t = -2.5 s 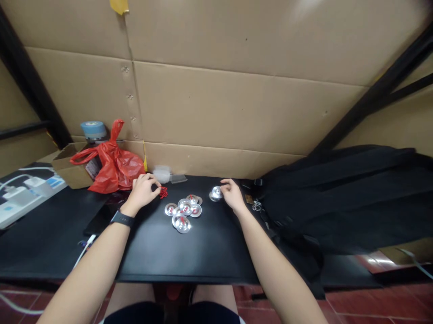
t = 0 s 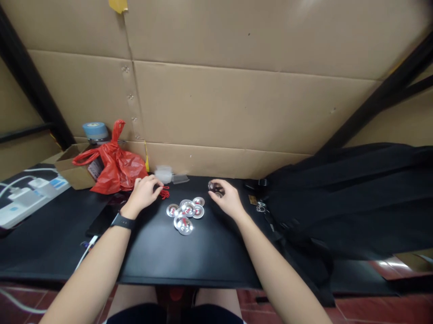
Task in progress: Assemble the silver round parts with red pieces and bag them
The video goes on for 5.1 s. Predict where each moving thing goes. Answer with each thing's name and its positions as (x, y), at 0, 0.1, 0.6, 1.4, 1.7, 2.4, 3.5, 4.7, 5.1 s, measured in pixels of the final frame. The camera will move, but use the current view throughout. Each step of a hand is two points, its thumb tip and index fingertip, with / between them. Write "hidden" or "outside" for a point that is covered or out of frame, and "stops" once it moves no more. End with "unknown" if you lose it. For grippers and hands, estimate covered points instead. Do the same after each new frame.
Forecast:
silver round disc: (214, 187) (217, 187) (217, 195) stops
silver round disc: (187, 208) (187, 208) (187, 208) (187, 208) (187, 208) (187, 208) (187, 208) (196, 201) (198, 202)
small red piece: hidden hidden hidden hidden hidden (187, 209) hidden (190, 197) (189, 195)
left hand: (162, 187)/(163, 188) (161, 189)/(162, 191) (163, 192)/(163, 193) (153, 192)/(164, 187) (156, 189)/(156, 191) (166, 188)/(166, 191) (174, 193)/(177, 193) (188, 198)/(189, 198) (186, 195)/(186, 197)
right hand: (211, 193)/(210, 183) (215, 193)/(214, 186) (216, 201)/(214, 196) (216, 200)/(214, 196) (216, 200)/(214, 196) (216, 200)/(213, 197) (191, 210)/(188, 205) (193, 200)/(193, 201) (190, 207)/(195, 188)

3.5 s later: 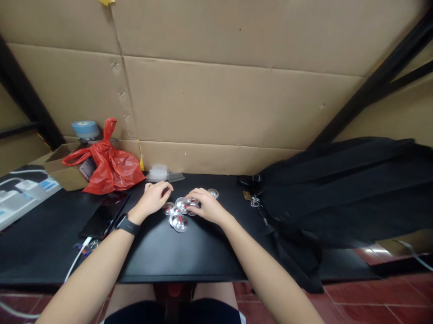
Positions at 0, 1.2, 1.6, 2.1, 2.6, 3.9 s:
silver round disc: (183, 205) (191, 198) (193, 200) (213, 189) (212, 193) hidden
small red piece: hidden (185, 195) (183, 192) (159, 191) hidden hidden
left hand: (169, 191)/(172, 192) (182, 195)/(184, 196) (181, 193)/(181, 194) (159, 188)/(158, 189) (164, 190)/(167, 189) (183, 196)/(185, 197)
right hand: (186, 208)/(183, 203) (187, 198)/(188, 198) (185, 204)/(190, 186) (212, 195)/(210, 184) (212, 197)/(209, 192) (189, 201)/(189, 194)

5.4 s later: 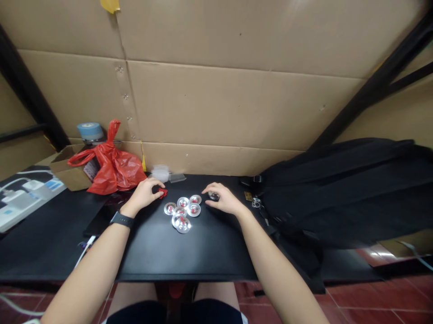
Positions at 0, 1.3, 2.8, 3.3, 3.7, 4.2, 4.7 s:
silver round disc: (194, 210) (192, 201) (213, 194) (213, 194) (214, 193) (215, 193) hidden
silver round disc: (196, 200) (196, 200) (196, 200) (196, 200) (195, 199) (189, 202) (212, 190)
small red piece: (195, 201) (195, 201) (195, 201) (195, 201) (194, 201) (190, 209) (160, 186)
left hand: (164, 192)/(165, 190) (189, 207)/(193, 208) (156, 187)/(162, 188) (170, 191)/(175, 193) (176, 196)/(180, 197) (189, 209)/(190, 210) (161, 185)/(160, 186)
right hand: (208, 202)/(203, 195) (192, 207)/(192, 206) (215, 189)/(214, 191) (216, 193)/(210, 194) (200, 203)/(196, 204) (189, 208)/(188, 208) (213, 185)/(209, 186)

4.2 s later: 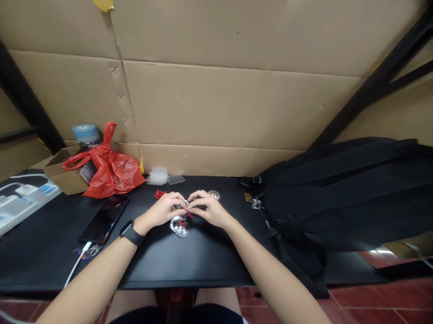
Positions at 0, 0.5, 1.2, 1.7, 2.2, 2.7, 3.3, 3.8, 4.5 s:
silver round disc: (187, 204) (212, 192) (212, 194) hidden hidden hidden hidden hidden hidden
silver round disc: (182, 206) (182, 206) (182, 206) (183, 206) (184, 204) (191, 198) (213, 194) stops
small red piece: (189, 212) (158, 188) (161, 193) hidden hidden hidden hidden hidden hidden
small red piece: (182, 207) (182, 207) (182, 207) (183, 207) (184, 201) (185, 195) (158, 191) hidden hidden
left hand: (188, 212)/(189, 213) (159, 187)/(158, 189) (160, 194)/(160, 192) (181, 205)/(181, 203) (185, 203)/(182, 206) (180, 198)/(180, 198) (159, 191)/(157, 192) (157, 192)/(158, 192) (169, 195)/(173, 197)
right hand: (188, 211)/(187, 211) (212, 187)/(208, 188) (210, 190)/(211, 191) (207, 188)/(207, 190) (193, 202)/(190, 196) (187, 209)/(189, 195) (210, 199)/(211, 192) (211, 199)/(211, 192) (183, 213)/(183, 215)

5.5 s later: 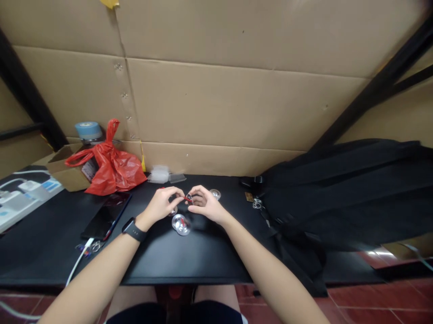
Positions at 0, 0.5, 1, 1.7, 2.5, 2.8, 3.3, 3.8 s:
silver round disc: (191, 199) (210, 188) (214, 193) stops
silver round disc: (173, 210) (173, 210) (173, 210) (173, 210) (171, 210) (173, 210) (187, 204) (189, 200)
small red piece: (186, 198) (157, 185) (159, 191) (160, 192) hidden hidden hidden hidden
small red piece: (170, 209) (170, 209) (170, 209) (170, 209) (171, 209) (176, 208) (187, 200) (188, 197)
left hand: (184, 198)/(184, 199) (155, 185)/(156, 184) (158, 193)/(159, 194) (157, 195)/(160, 194) (172, 209)/(175, 209) (177, 207)/(178, 209) (187, 202)/(189, 203) (186, 197)/(186, 197)
right hand: (188, 212)/(192, 197) (204, 195)/(207, 187) (211, 199)/(212, 191) (212, 199)/(212, 192) (210, 200)/(210, 191) (205, 198)/(204, 190) (183, 213)/(185, 200) (183, 208)/(181, 195)

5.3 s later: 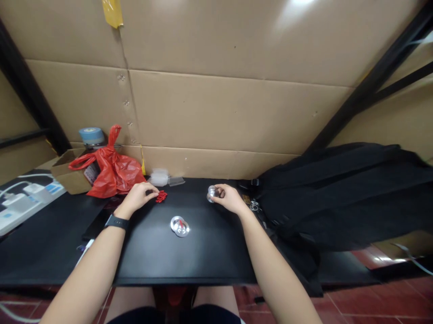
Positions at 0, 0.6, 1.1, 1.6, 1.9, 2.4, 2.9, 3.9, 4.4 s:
silver round disc: (181, 228) (181, 228) (182, 229) (184, 202) (183, 202) (212, 189) (211, 196) stops
silver round disc: (176, 222) (176, 222) (176, 222) (176, 222) (176, 222) (176, 222) (176, 222) (191, 201) (189, 197)
small red piece: (183, 224) (183, 224) (184, 225) (189, 200) (189, 203) (168, 193) (162, 194) hidden hidden
small red piece: hidden hidden hidden (178, 226) (178, 226) (178, 226) (178, 226) (183, 200) (185, 193)
left hand: (161, 194)/(159, 194) (163, 193)/(162, 193) (171, 198)/(173, 199) (182, 203)/(186, 204) (183, 204)/(183, 207) (166, 193)/(166, 196) (161, 194)/(161, 194) (169, 198)/(170, 198) (181, 198)/(182, 197)
right hand: (212, 198)/(212, 190) (213, 202)/(213, 192) (179, 231)/(180, 230) (185, 202)/(187, 203) (182, 211)/(189, 204) (210, 194)/(210, 189) (211, 197)/(210, 195) (188, 208)/(187, 197) (188, 203)/(195, 197)

